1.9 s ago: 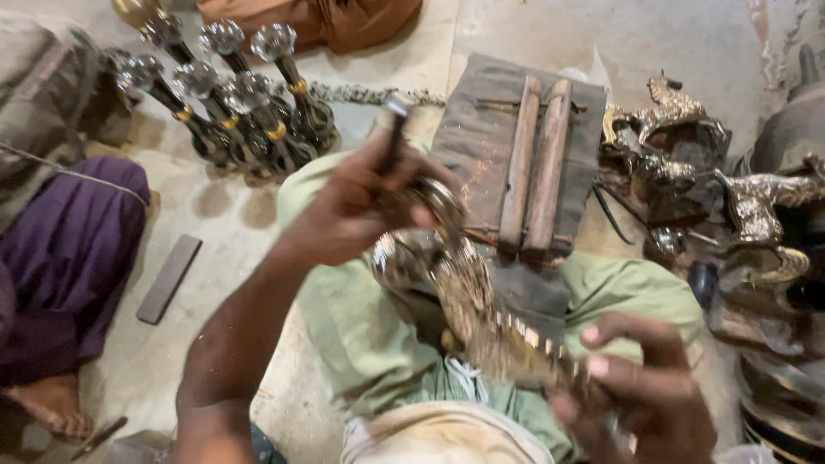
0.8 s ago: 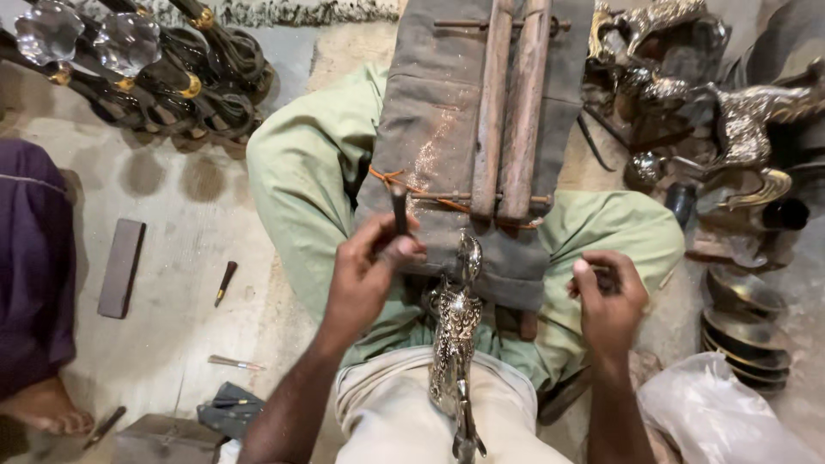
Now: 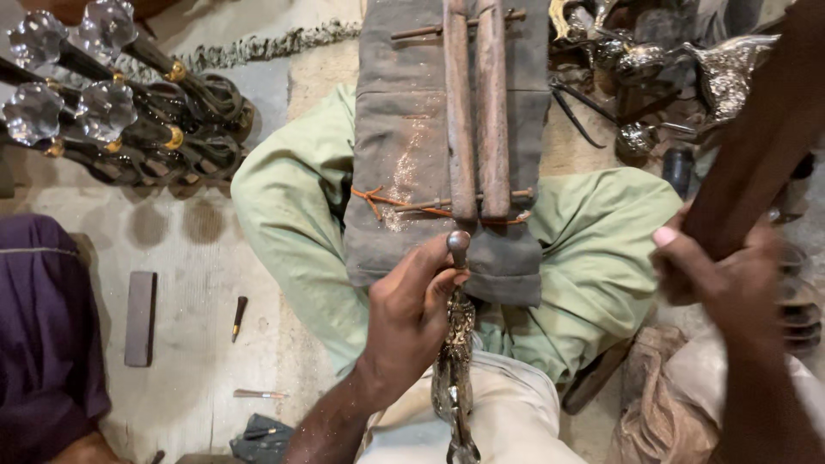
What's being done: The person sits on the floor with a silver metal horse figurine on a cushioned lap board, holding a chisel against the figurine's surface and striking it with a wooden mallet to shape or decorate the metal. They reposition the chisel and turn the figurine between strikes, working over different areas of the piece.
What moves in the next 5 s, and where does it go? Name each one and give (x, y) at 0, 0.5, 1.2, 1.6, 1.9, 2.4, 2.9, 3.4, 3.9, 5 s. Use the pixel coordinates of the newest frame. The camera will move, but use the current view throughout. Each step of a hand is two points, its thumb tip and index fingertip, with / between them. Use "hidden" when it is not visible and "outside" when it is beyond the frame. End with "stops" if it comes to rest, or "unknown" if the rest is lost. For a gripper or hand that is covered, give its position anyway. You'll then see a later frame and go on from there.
dark metal chisel: (458, 251) (457, 265) hidden hidden hidden hidden hidden hidden hidden (411, 320)
wooden mallet stick: (761, 135) (570, 222) (551, 256) (513, 275) (497, 299) (481, 323) (459, 339) (570, 291) (518, 313) (580, 255)
left hand: (446, 269)/(458, 232) (448, 270)/(449, 259) (419, 306)/(445, 276) (410, 324)/(422, 298) (417, 320)/(424, 306) (417, 319)/(426, 304) (446, 344)/(450, 301) (447, 319)/(442, 292) (414, 309)/(414, 286) (429, 317)/(418, 317)
right hand: (660, 231)/(678, 217) (684, 235)/(673, 183) (643, 256)/(631, 216) (603, 263)/(596, 226) (578, 264)/(577, 232) (577, 284)/(571, 240) (574, 303)/(561, 250) (572, 256)/(573, 225) (555, 275)/(554, 245) (632, 257)/(626, 210)

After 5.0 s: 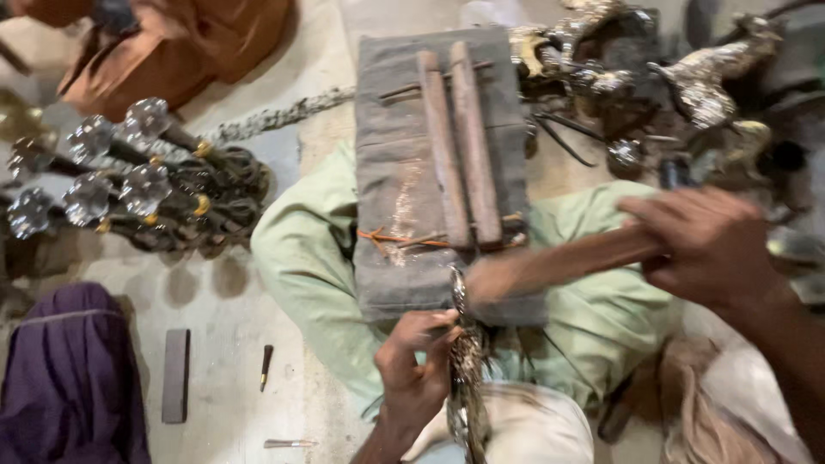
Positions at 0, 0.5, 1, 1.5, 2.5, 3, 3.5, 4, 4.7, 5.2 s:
silver horse figurine: (467, 363) (467, 363) (436, 375) (347, 361) (490, 390) (479, 385) (459, 373) (496, 332) (512, 317) (516, 328)
dark metal chisel: (436, 333) (390, 377) (327, 409) (174, 429) (430, 375) (461, 386) (436, 373) (478, 338) (490, 326) (508, 350)
wooden mallet stick: (593, 255) (575, 286) (575, 286) (575, 286) (575, 286) (575, 286) (575, 286) (568, 235) (586, 279) (596, 301)
left hand: (452, 329)/(441, 328) (425, 385)/(404, 359) (361, 413)/(351, 394) (208, 444)/(227, 402) (456, 396)/(417, 391) (484, 405)/(456, 381) (465, 409)/(433, 400) (500, 375)/(461, 371) (507, 361)/(476, 348) (487, 373)/(485, 360)
right hand: (650, 252)/(632, 207) (540, 357)/(532, 347) (457, 406)/(432, 380) (371, 383)/(348, 337) (532, 291)/(535, 307) (433, 311)/(463, 306) (437, 297)/(455, 294) (581, 247)/(583, 241) (584, 299)/(602, 273) (562, 339)/(568, 331)

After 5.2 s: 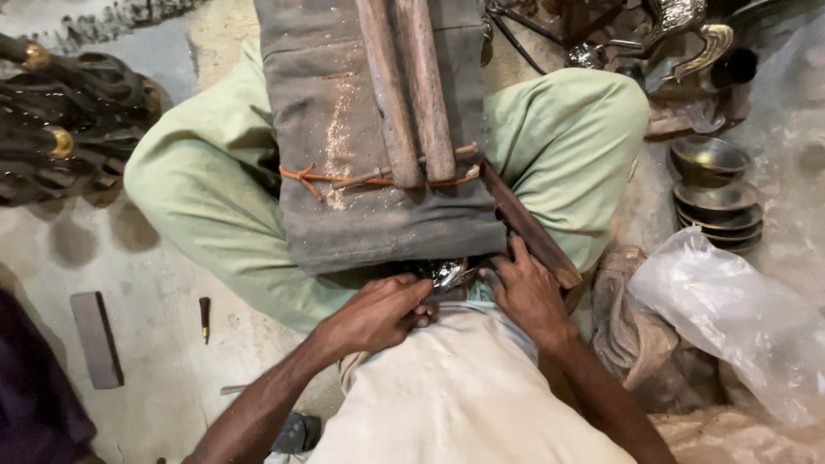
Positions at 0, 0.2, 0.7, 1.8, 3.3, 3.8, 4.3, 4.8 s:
silver horse figurine: (449, 275) (447, 294) (406, 439) (361, 329) stops
dark metal chisel: (441, 296) (434, 325) (368, 449) (363, 306) (395, 284) (399, 281) (396, 296) (388, 296)
wooden mallet stick: (528, 226) (528, 226) (528, 226) (528, 226) (520, 158) (520, 186) (537, 197) (532, 198)
left hand: (421, 321)/(417, 309) (414, 339)/(412, 326) outside/(377, 451) (396, 326)/(384, 314) (394, 301)/(387, 267) (390, 305)/(392, 269) (395, 305)/(392, 268) (404, 308)/(389, 274)
right hand: (492, 277)/(498, 268) (483, 290)/(494, 277) (445, 345)/(438, 308) (506, 232)/(512, 196) (549, 181)/(540, 135) (562, 180)/(549, 153) (553, 183)/(543, 164) (550, 188)/(531, 165)

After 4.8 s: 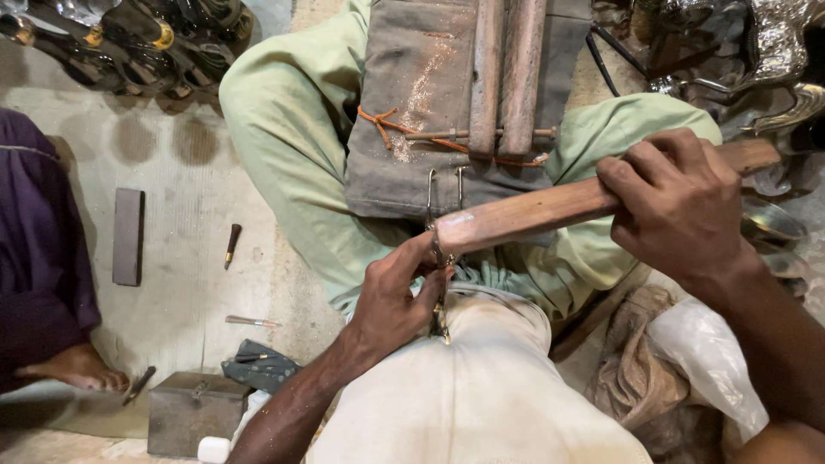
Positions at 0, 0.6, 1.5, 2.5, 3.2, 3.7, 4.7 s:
dark metal chisel: (436, 254) (437, 250) hidden hidden (444, 262) (446, 243) (448, 206)
wooden mallet stick: (599, 197) (590, 207) (593, 210) (586, 205) (570, 193) (569, 216) (531, 294)
left hand: (447, 271)/(444, 233) (439, 276)/(441, 246) (442, 281)/(443, 259) (443, 283)/(442, 251) (436, 286)/(443, 247) (445, 295)/(443, 254) (422, 218)/(414, 198)
right hand: (617, 194)/(607, 166) (605, 206)/(599, 170) (600, 204)/(597, 180) (590, 193)/(594, 175) (597, 204)/(584, 168) (601, 219)/(573, 183) (445, 336)/(432, 311)

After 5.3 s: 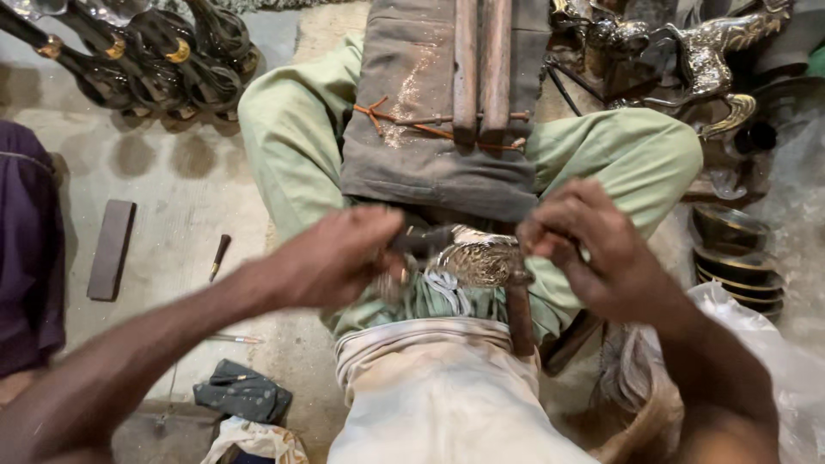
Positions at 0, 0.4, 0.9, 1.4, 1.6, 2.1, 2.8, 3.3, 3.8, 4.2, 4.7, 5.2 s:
silver horse figurine: (474, 258) (401, 232) (432, 212) (435, 223) stops
dark metal chisel: (415, 240) (430, 264) (439, 246) (368, 179) (387, 186) (396, 183) (408, 177) (414, 177) (411, 193) (413, 203) (408, 193) (402, 183)
wooden mallet stick: (518, 309) (518, 309) (518, 309) (518, 309) (531, 301) (625, 139) (519, 72) (531, 86) (525, 99) (533, 123) (550, 125) (559, 132)
left hand: (380, 266)/(384, 257) (404, 300)/(424, 294) (418, 279)/(424, 267) (390, 204)/(388, 187) (407, 209)/(407, 188) (413, 210)/(406, 172) (419, 205)/(406, 162) (418, 203)/(405, 156) (406, 221)/(412, 175) (407, 226)/(412, 176) (405, 232)/(417, 201) (411, 207)/(409, 163)
right hand: (540, 246)/(529, 235) (412, 181)/(409, 179) (434, 153)/(421, 148) (528, 234)/(538, 201) (516, 261)/(533, 236) (587, 206)/(613, 145) (592, 111)/(556, 47) (604, 100)/(566, 46) (591, 112)/(564, 62) (599, 121)/(583, 68) (604, 134)/(590, 83) (609, 140)/(606, 94)

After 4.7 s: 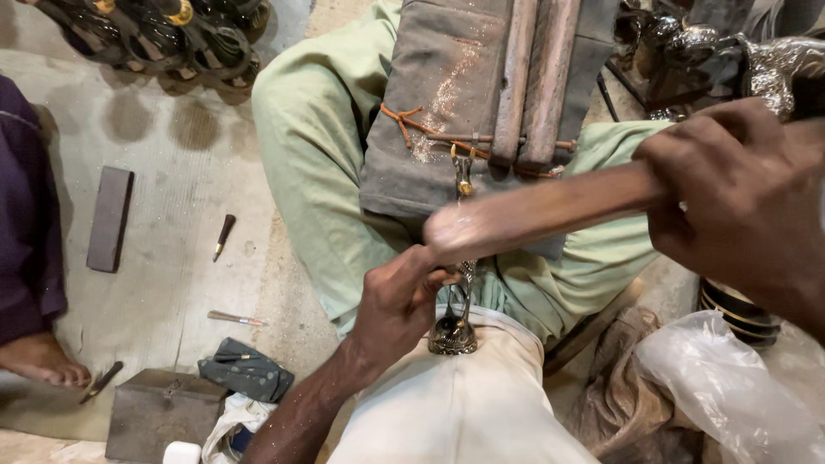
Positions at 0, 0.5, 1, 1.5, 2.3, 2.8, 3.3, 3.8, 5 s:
dark metal chisel: (440, 236) (435, 225) (464, 219) (470, 227) (460, 239) (449, 234) (438, 229) (427, 224) (436, 244)
wooden mallet stick: (606, 191) (611, 202) (653, 148) (640, 169) (610, 200) (608, 211) (607, 220) (592, 175) (609, 153)
left hand: (431, 273)/(450, 250) (441, 250)/(446, 209) (441, 245)/(464, 197) (443, 254)/(472, 210) (424, 263)/(456, 214) (427, 270)/(460, 224) (430, 278)/(459, 246) (451, 249)/(436, 210) (447, 260)/(433, 231)
right hand: (657, 198)/(657, 148) (660, 203)/(672, 163) (657, 216)/(668, 175) (675, 213)/(683, 178) (699, 214)/(702, 179) (702, 217)/(699, 178) (696, 227)/(693, 191) (663, 203)/(665, 140) (668, 148)/(650, 107)

